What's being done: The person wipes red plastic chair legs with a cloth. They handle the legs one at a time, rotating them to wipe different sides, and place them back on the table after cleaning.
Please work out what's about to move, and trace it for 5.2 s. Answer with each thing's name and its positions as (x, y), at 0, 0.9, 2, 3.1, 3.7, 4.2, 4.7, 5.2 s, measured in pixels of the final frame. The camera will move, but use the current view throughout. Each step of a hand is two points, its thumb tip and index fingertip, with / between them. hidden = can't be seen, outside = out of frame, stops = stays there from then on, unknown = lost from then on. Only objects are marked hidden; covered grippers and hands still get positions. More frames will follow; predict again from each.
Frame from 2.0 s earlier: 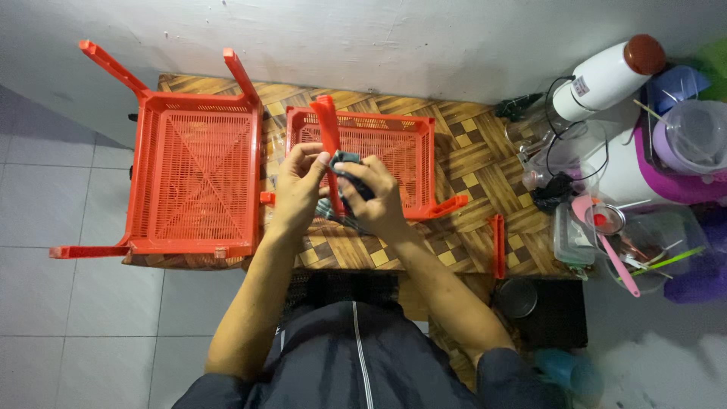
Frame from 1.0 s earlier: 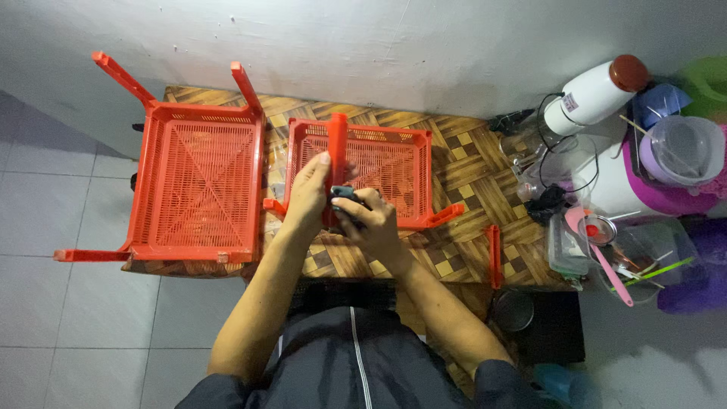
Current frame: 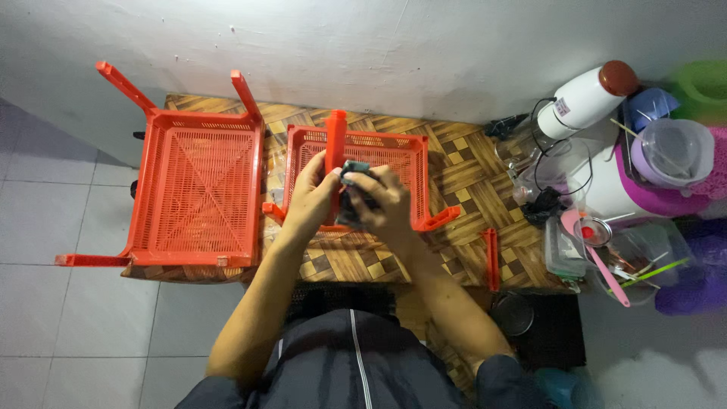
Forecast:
red plastic leg: (334, 164) (315, 154) (310, 162) (292, 165) (321, 182) (330, 200) (317, 216) (322, 215)
dark green plaid cloth: (354, 194) (351, 224) (354, 241) (359, 266) (340, 265) (350, 198) (361, 182) (345, 212)
left hand: (339, 168)/(347, 155) (320, 151)/(324, 139) (306, 148)/(317, 146) (289, 143)/(294, 130) (309, 152)/(341, 161) (324, 170)/(338, 160) (326, 187)/(341, 176) (327, 189)/(344, 179)
right hand: (350, 189)/(352, 174) (347, 213)/(345, 198) (361, 206)/(354, 196) (338, 234)/(333, 224) (340, 229)/(328, 222) (339, 204)/(337, 188) (355, 179)/(352, 170) (327, 223)/(324, 212)

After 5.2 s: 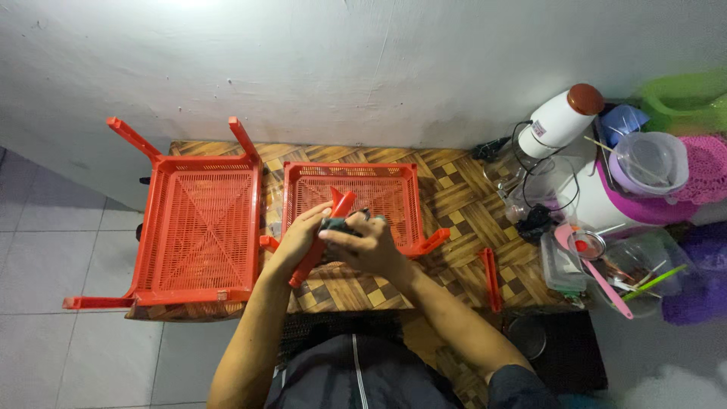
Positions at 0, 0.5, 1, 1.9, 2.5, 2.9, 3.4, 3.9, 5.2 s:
red plastic leg: (321, 239) (318, 241) (317, 239) (328, 224) (328, 235) (319, 215) (328, 215) (323, 213) (330, 216)
dark green plaid cloth: (341, 233) (350, 216) (369, 202) (365, 198) (361, 204) (345, 226) (341, 234) (359, 210) (344, 239)
left hand: (324, 214)/(340, 204) (325, 213)/(340, 207) (318, 212)/(334, 204) (323, 208)/(334, 198) (328, 217)/(341, 205) (310, 203)/(320, 187) (319, 203)/(329, 188) (317, 199)/(328, 190) (323, 199)/(340, 194)
right hand: (325, 245)/(321, 235) (335, 231)/(330, 224) (360, 201)/(359, 191) (352, 198)/(353, 188) (355, 203)/(353, 193) (334, 237)/(337, 224) (329, 235)/(327, 227) (352, 191)/(351, 182) (334, 226)/(332, 220)

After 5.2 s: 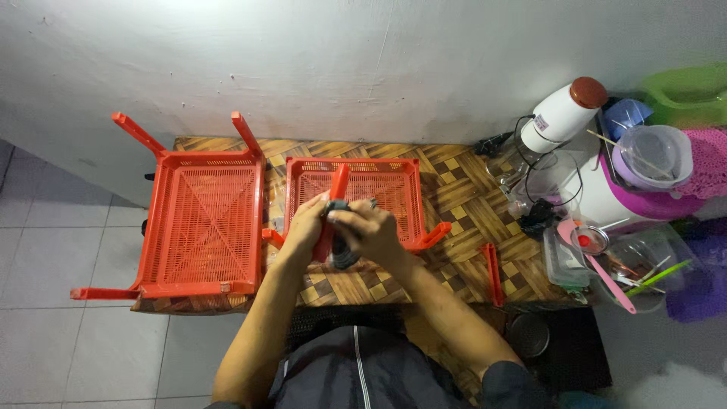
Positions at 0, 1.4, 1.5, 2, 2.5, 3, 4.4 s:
red plastic leg: (331, 212) (314, 239) (308, 244) (313, 246) (318, 239) (322, 233) (289, 175)
dark green plaid cloth: (343, 233) (374, 225) (376, 251) (428, 299) (437, 283) (442, 279) (442, 279)
left hand: (324, 195)/(340, 191) (308, 223)/(322, 235) (305, 225)/(322, 230) (309, 227)/(322, 236) (312, 228)/(321, 214) (312, 229)/(327, 218) (294, 183)/(295, 172)
right hand: (335, 222)/(332, 215) (368, 218)/(368, 210) (372, 243)/(372, 236) (417, 268)/(422, 265) (420, 263)/(429, 257) (385, 273)/(387, 265) (367, 261)/(364, 257)

